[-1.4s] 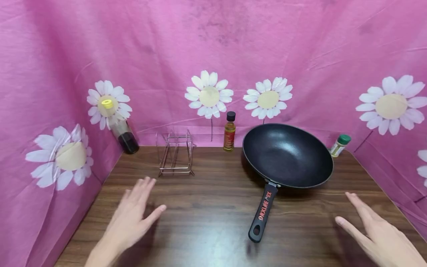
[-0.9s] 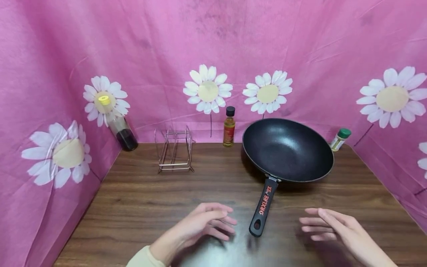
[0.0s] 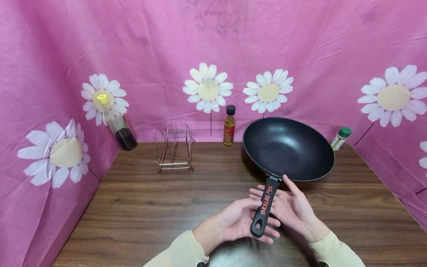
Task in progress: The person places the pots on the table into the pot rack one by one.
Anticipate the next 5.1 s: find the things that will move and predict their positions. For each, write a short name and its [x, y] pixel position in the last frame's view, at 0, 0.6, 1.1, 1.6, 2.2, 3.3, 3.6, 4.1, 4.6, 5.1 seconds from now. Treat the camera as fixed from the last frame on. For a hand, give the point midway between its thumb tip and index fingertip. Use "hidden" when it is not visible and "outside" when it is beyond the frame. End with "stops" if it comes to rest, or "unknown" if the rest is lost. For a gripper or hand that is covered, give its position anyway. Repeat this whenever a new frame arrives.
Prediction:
black wok with handle: [288, 151] [287, 150] [288, 151] [288, 150] [288, 151] [295, 113] [290, 109] [294, 110] [281, 98] [287, 104]
left hand: [276, 210] [278, 209] [276, 213] [276, 215] [273, 211] [261, 198] [255, 200] [255, 207] [256, 210] [255, 211]
right hand: [277, 183] [268, 176] [274, 177] [273, 179] [273, 178] [275, 157] [268, 157] [259, 162] [253, 161] [258, 163]

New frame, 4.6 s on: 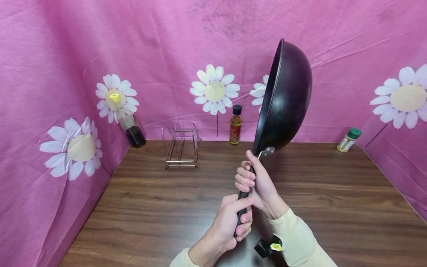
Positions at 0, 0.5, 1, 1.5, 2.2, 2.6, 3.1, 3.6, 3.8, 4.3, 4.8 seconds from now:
black wok with handle: [284, 100] [290, 106] [286, 106] [267, 109] [263, 114] [255, 113] [229, 94] [199, 76] [185, 69] [165, 81] [162, 95]
left hand: [256, 208] [255, 209] [252, 206] [243, 198] [239, 197] [233, 193] [216, 187] [194, 184] [185, 184] [172, 189] [172, 189]
right hand: [255, 161] [260, 163] [258, 162] [247, 157] [245, 159] [239, 156] [217, 146] [192, 139] [181, 138] [166, 145] [164, 150]

